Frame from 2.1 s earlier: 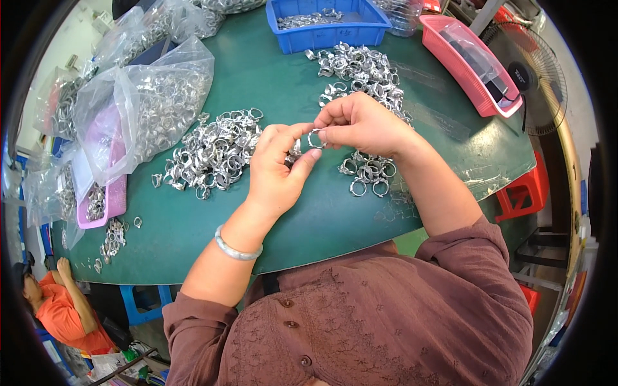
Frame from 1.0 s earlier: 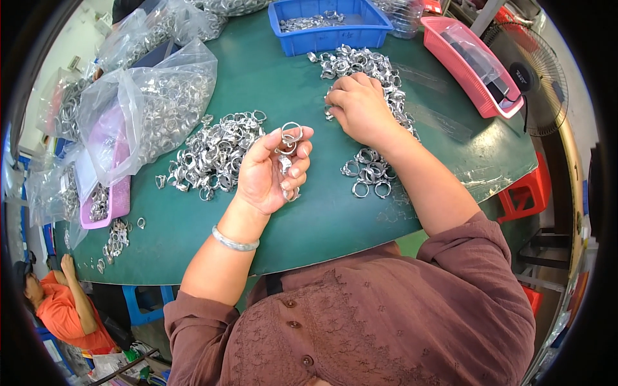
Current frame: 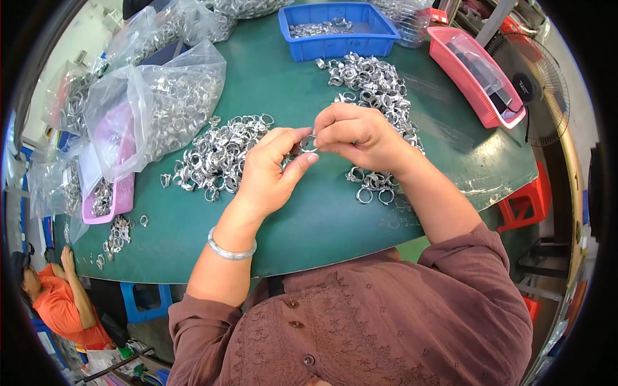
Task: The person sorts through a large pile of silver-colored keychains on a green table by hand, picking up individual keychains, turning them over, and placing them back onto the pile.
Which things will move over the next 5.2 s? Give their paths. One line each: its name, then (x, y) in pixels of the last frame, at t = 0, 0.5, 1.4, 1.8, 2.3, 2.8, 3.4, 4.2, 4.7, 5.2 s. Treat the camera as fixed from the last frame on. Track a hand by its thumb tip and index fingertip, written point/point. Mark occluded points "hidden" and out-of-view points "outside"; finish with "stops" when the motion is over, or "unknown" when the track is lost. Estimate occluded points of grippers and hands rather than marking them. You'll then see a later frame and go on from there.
silver ring: (309, 144) (312, 145) (295, 153) (288, 147) (293, 149) hidden hidden hidden hidden hidden
silver ring: hidden hidden (314, 126) (312, 140) (315, 145) (309, 139) (302, 148) hidden hidden hidden
silver ring: hidden hidden hidden hidden hidden hidden (345, 109) (312, 138) (332, 130) hidden
handful of silver rings: hidden hidden hidden hidden hidden hidden hidden (298, 165) (285, 151) hidden
left hand: (309, 157)/(306, 128) (313, 157)/(308, 131) (294, 136)/(305, 127) (307, 146)/(307, 131) (317, 159)/(310, 119) (296, 141)/(314, 131) (284, 142)/(303, 124) (295, 134)/(311, 137) (305, 137)/(307, 132) (323, 153)/(317, 129)
right hand: (325, 148)/(323, 142) (345, 109)/(338, 94) (327, 136)/(325, 131) (328, 142)/(327, 134) (329, 141)/(331, 130) (357, 105)/(350, 87) (354, 121)/(350, 113) (329, 149)/(322, 143) (333, 127)/(323, 120) (319, 135)/(311, 127)

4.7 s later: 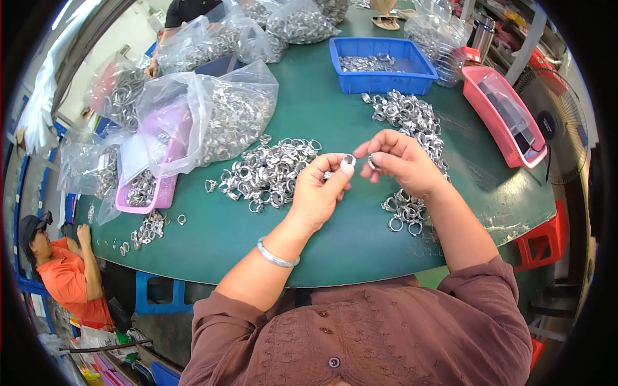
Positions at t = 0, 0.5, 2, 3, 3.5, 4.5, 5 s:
silver ring: hidden hidden hidden hidden hidden (373, 173) (358, 176)
handful of silver rings: (329, 176) hidden (330, 188) (338, 191) (332, 177) hidden hidden
left hand: (349, 166)/(350, 161) (364, 182)/(361, 160) (330, 157)/(339, 168) (344, 167)/(352, 167) (348, 174)/(355, 170) (370, 183)/(371, 164) (357, 172)/(362, 165)
right hand: (375, 159)/(366, 152) (362, 165)/(356, 157) (370, 168)/(354, 134) (374, 54)/(370, 40) (369, 121)/(365, 105) (397, 183)/(381, 182) (393, 183)/(382, 173)

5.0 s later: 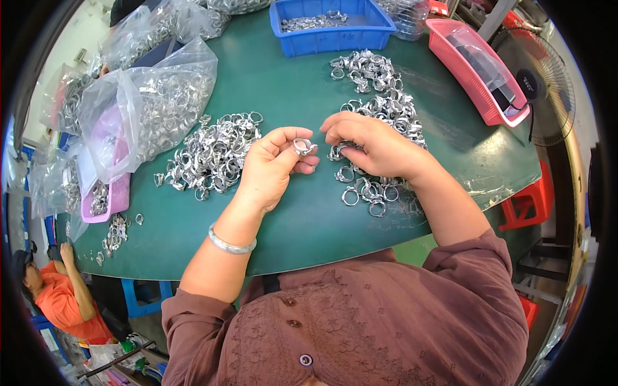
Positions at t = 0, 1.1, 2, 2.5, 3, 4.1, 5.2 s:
silver ring: hidden (332, 149) (316, 152) (310, 143) (275, 138) hidden hidden
silver ring: hidden (316, 168) (316, 168) (316, 168) (317, 165) (290, 134) hidden
handful of silver rings: hidden hidden (294, 158) (288, 154) (280, 160) (283, 165) (291, 165)
left hand: (303, 142)/(309, 133) (296, 163)/(309, 131) (318, 159)/(320, 146) (313, 158)/(309, 131) (278, 139)/(284, 118) (275, 127)/(306, 137) (293, 149)/(300, 135)
right hand: (348, 149)/(332, 140) (340, 146)/(329, 132) (334, 151)/(315, 128) (329, 178)/(320, 151) (331, 172)/(325, 159) (339, 158)/(339, 146) (355, 134)/(350, 128)

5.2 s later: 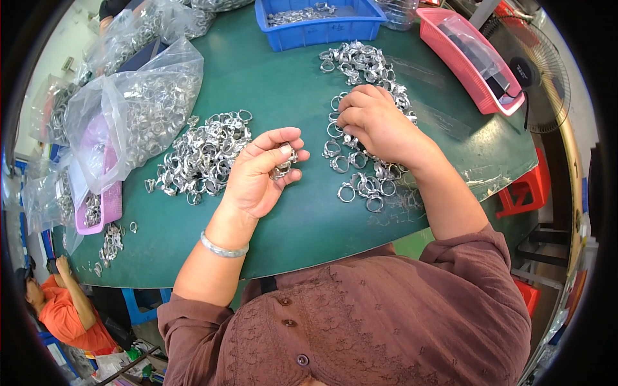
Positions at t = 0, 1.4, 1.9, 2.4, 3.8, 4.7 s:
silver ring: hidden hidden hidden hidden (312, 140) (285, 143)
left hand: (286, 146)/(292, 132) (317, 161)/(303, 136) (314, 162)/(306, 127) (313, 159)/(308, 130) (316, 154)/(304, 135) (290, 148)/(288, 125)
right hand: (348, 128)/(343, 122) (325, 142)/(320, 135) (326, 139)/(317, 131) (333, 136)/(323, 127) (325, 147)/(311, 116) (350, 121)/(341, 113)

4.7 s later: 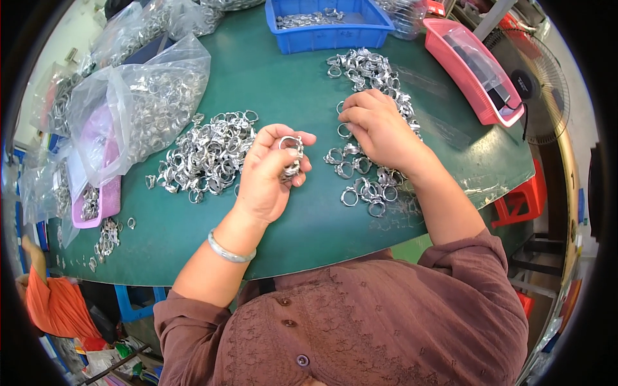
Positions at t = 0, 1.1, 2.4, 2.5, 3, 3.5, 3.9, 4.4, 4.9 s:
silver ring: (345, 130) (326, 144) hidden hidden hidden hidden hidden hidden hidden
silver ring: hidden hidden (326, 147) (326, 143) (324, 151) (314, 142) (300, 140) hidden hidden
handful of silver rings: (290, 169) (301, 161) (293, 164) (295, 165) (302, 165) (302, 171) (297, 168) (297, 169) (295, 158)
left hand: (296, 150)/(295, 128) (325, 161)/(317, 122) (288, 136)/(298, 139) (292, 138)/(302, 134) (322, 166)/(322, 133) (311, 148)/(313, 136) (283, 133)/(311, 134) (314, 150)/(316, 150) (328, 161)/(315, 143)
right hand: (355, 126)/(346, 118) (338, 129)/(330, 133) (336, 145)/(332, 139) (334, 144)/(332, 138) (331, 144)/(329, 134) (351, 135)/(343, 124) (361, 156)/(353, 148) (346, 146)/(341, 138) (336, 157)/(320, 125)

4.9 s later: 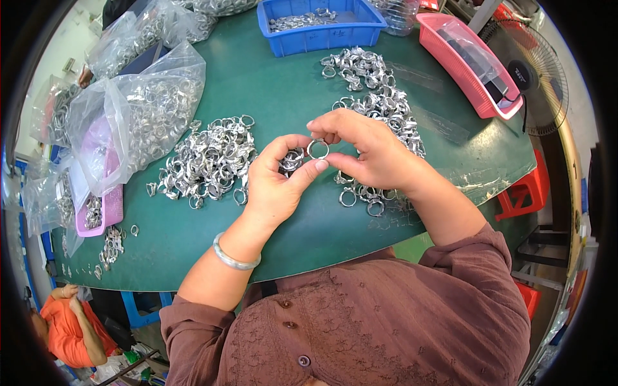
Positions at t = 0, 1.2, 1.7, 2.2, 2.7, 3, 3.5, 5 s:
silver ring: (318, 149) (295, 136) (289, 133) (266, 124) hidden hidden hidden hidden
silver ring: hidden hidden (335, 117) (330, 122) (332, 118) (323, 123) (318, 135) (288, 162)
handful of silver rings: (292, 161) (293, 168) (290, 166) (270, 159) hidden hidden hidden hidden
left hand: (324, 162)/(311, 145) (278, 137)/(303, 135) (271, 134)/(300, 135) (246, 125)/(277, 127) (227, 150)/(221, 133) (232, 152)/(226, 129) (328, 161)/(312, 127) (283, 150)/(298, 132)
right hand: (332, 158)/(314, 127) (348, 124)/(342, 111) (348, 131)/(338, 117) (340, 131)/(334, 123) (338, 127)/(336, 114) (330, 134)/(327, 102) (329, 148)/(321, 114) (341, 138)/(329, 132)

